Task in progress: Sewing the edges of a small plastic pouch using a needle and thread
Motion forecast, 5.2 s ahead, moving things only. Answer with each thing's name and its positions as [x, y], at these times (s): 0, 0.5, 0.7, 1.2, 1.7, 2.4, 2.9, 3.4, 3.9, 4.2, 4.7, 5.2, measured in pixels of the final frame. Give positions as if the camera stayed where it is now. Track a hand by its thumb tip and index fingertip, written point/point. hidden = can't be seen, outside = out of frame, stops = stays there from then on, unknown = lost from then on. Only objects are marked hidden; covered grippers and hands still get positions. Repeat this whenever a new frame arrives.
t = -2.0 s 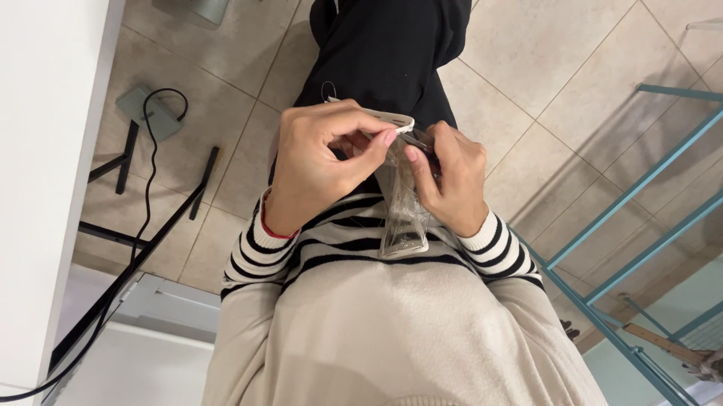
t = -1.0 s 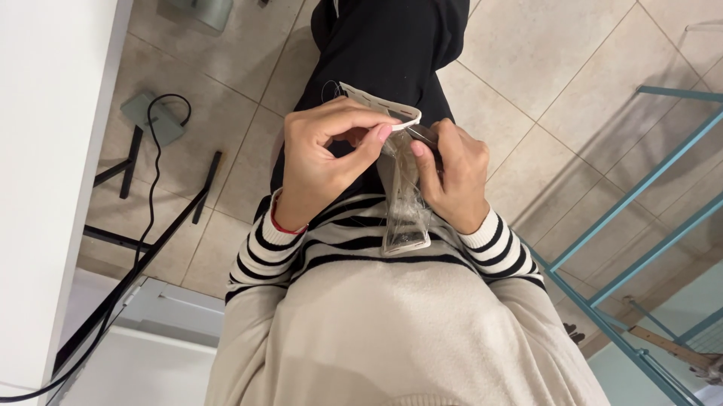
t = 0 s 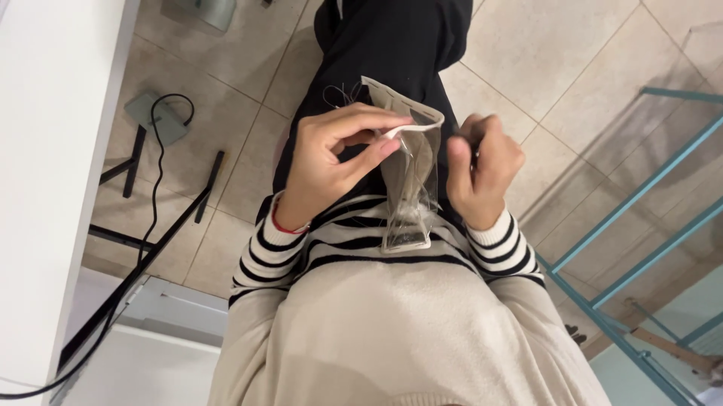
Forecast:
clear plastic pouch with white trim: [408, 169] [408, 173] [408, 175] [407, 178] [412, 174] [391, 173] [386, 150] [381, 138] [383, 143] [383, 141] [385, 139] [378, 144]
dark thread snips: [467, 134] [433, 147] [434, 146] [432, 144] [455, 127] [427, 133] [416, 100] [417, 100] [418, 98] [419, 91] [428, 88] [395, 120]
left hand: [401, 138]/[411, 122] [398, 136]/[409, 131] [400, 139]/[409, 137] [398, 137]/[407, 137] [404, 134]/[414, 126] [394, 128]/[399, 123] [399, 85]/[395, 99] [403, 80]/[398, 91] [398, 82]/[400, 91] [399, 80]/[399, 91] [374, 111]/[375, 106] [374, 106]/[378, 110]
right hand: [453, 139]/[459, 137] [426, 153]/[439, 155] [427, 153]/[439, 155] [425, 151]/[437, 152] [453, 138]/[448, 140] [427, 167]/[434, 157] [408, 103]/[429, 112] [410, 100]/[431, 111] [411, 98]/[430, 108] [411, 92]/[429, 104] [424, 95]/[437, 107] [390, 125]/[413, 130]

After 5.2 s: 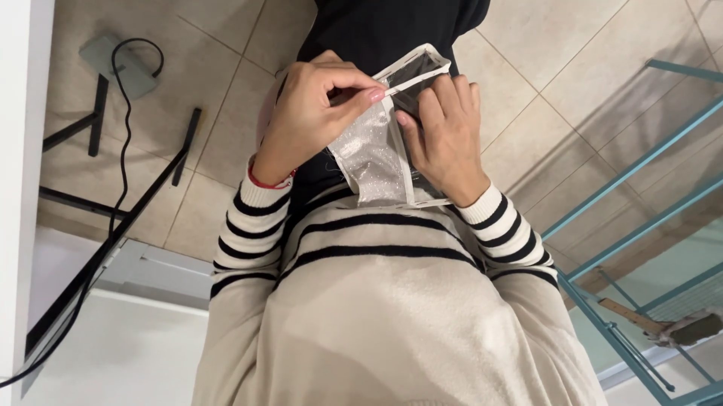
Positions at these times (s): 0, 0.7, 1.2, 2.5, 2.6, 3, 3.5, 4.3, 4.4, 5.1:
dark thread snips: [407, 106] [444, 84] [387, 127] [402, 115] [413, 109] [396, 125] stops
left hand: [385, 91]/[388, 95] [383, 98]/[384, 96] [352, 117]/[361, 125] [357, 123]/[369, 122] [358, 123]/[369, 121] [360, 117]/[374, 105] [360, 119]/[375, 106] [363, 116]/[379, 104] stops
right hand: [402, 113]/[426, 117] [436, 84]/[448, 99] [377, 138]/[401, 135] [393, 122]/[405, 119] [407, 114]/[412, 111] [386, 136]/[404, 137] [383, 133]/[400, 136] [388, 135]/[405, 138] stops

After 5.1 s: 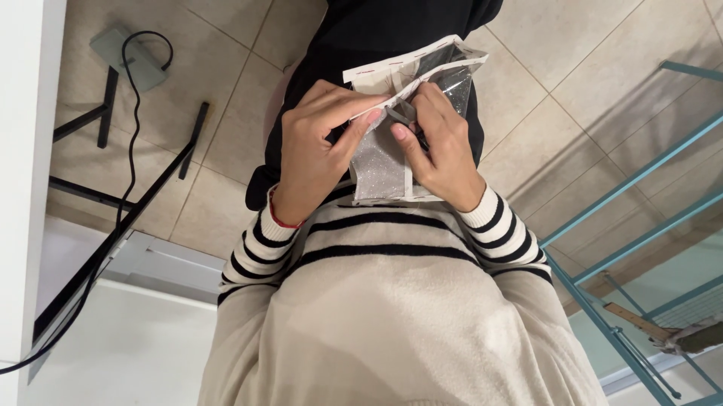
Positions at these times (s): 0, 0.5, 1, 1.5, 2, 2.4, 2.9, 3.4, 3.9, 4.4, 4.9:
clear plastic pouch with white trim: [395, 124] [396, 123] [401, 131] [403, 126] [406, 125] [401, 115] [420, 105] [418, 103] [423, 102] [407, 119] [408, 126]
dark thread snips: [403, 116] [412, 111] [437, 123] [418, 108] [427, 104] [405, 132] [395, 139] [396, 139] [396, 128] [436, 130] [437, 106]
left hand: [372, 108]/[390, 98] [378, 111]/[392, 102] [384, 110]/[392, 101] [386, 106]/[390, 102] [390, 103]/[391, 100] [366, 107]/[379, 105] [374, 104]/[392, 101] [372, 104]/[391, 103] [376, 105]/[391, 116] [360, 101]/[379, 101] [252, 84]/[253, 80]
right hand: [397, 127]/[413, 133] [407, 121]/[412, 122] [391, 114]/[404, 90] [429, 80]/[409, 85] [432, 73]/[422, 80] [418, 120]/[402, 127] [404, 120]/[375, 136] [403, 119]/[375, 138] [405, 115]/[384, 134] [417, 122]/[415, 129] [394, 86]/[395, 64]

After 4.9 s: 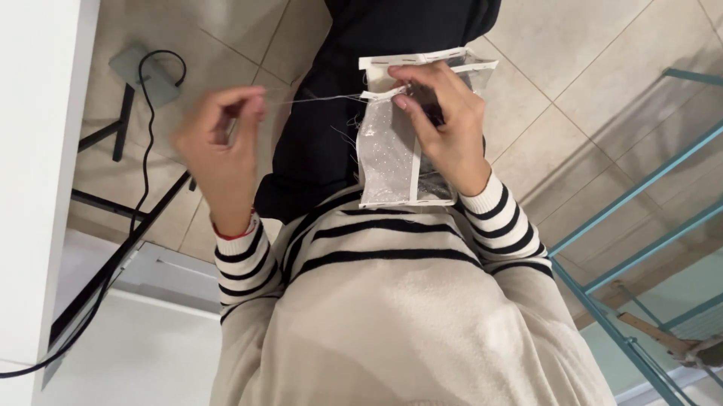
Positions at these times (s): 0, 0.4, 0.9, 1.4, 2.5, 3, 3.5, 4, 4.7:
clear plastic pouch with white trim: [407, 133] [404, 135] [410, 136] [404, 136] [416, 112] [415, 112] [416, 114] [414, 115] [413, 127]
dark thread snips: [434, 113] [422, 108] [439, 120] [420, 156] [408, 153] [410, 153] [411, 156] [411, 149] [455, 137]
left hand: [258, 95]/[259, 92] [381, 108]/[379, 72] [379, 125]/[378, 118] [376, 142]/[370, 141] [376, 126]/[382, 128] stops
right hand: [393, 95]/[393, 74] [388, 94]/[386, 73] [395, 106]/[406, 89] [394, 122]/[396, 130] [412, 133]/[384, 144] [413, 132]/[385, 144] [412, 134]/[385, 143] [420, 128]/[392, 142] [406, 129]/[432, 109]

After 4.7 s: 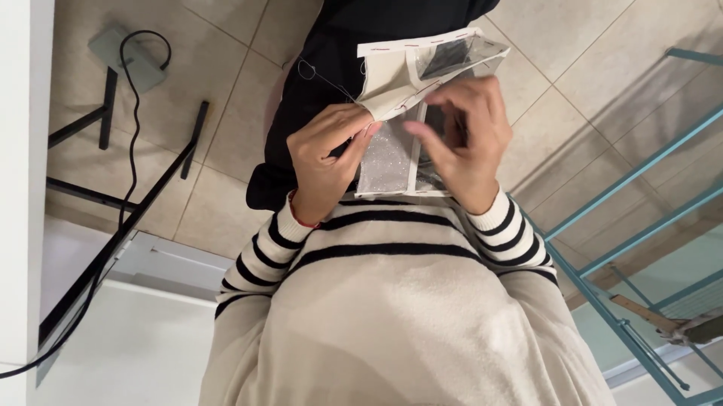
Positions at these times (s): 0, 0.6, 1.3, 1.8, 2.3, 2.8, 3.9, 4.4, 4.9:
clear plastic pouch with white trim: [413, 115] [413, 118] [413, 127] [413, 133] [418, 119] [418, 109] [421, 126] stops
dark thread snips: [458, 126] [435, 118] [445, 118] [427, 127] [500, 95] [422, 146] [438, 45] [429, 64] [411, 40]
left hand: [371, 119]/[381, 117] [381, 121]/[382, 118] [370, 119]/[381, 117] [371, 120]/[380, 122] [378, 126]/[379, 129] [366, 90]/[388, 74] outside/[377, 24] outside/[404, 20] outside
right hand: [405, 117]/[433, 96] [431, 88]/[433, 90] [397, 108]/[386, 90] [391, 117]/[387, 120] [497, 62]/[478, 71] [389, 150]/[404, 152] [440, 57]/[467, 71] [430, 69]/[442, 89] [402, 55]/[434, 62]

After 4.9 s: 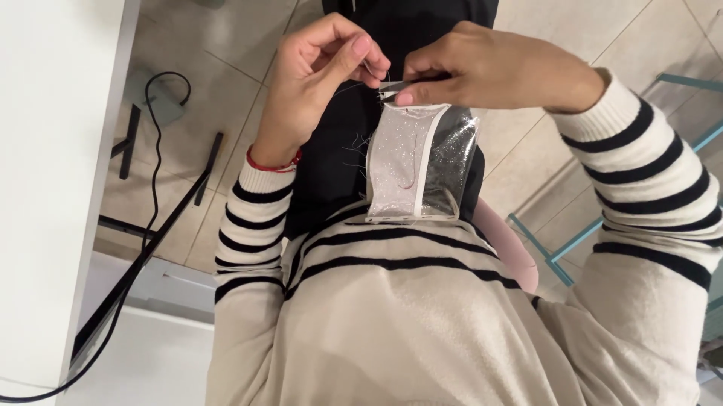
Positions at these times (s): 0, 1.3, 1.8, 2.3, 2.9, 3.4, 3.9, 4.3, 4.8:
clear plastic pouch with white trim: [419, 156] [407, 133] [407, 133] [407, 133] [410, 138] stops
metal tweezers: hidden hidden hidden hidden [435, 130] [441, 114] [519, 115] [471, 122] [441, 105]

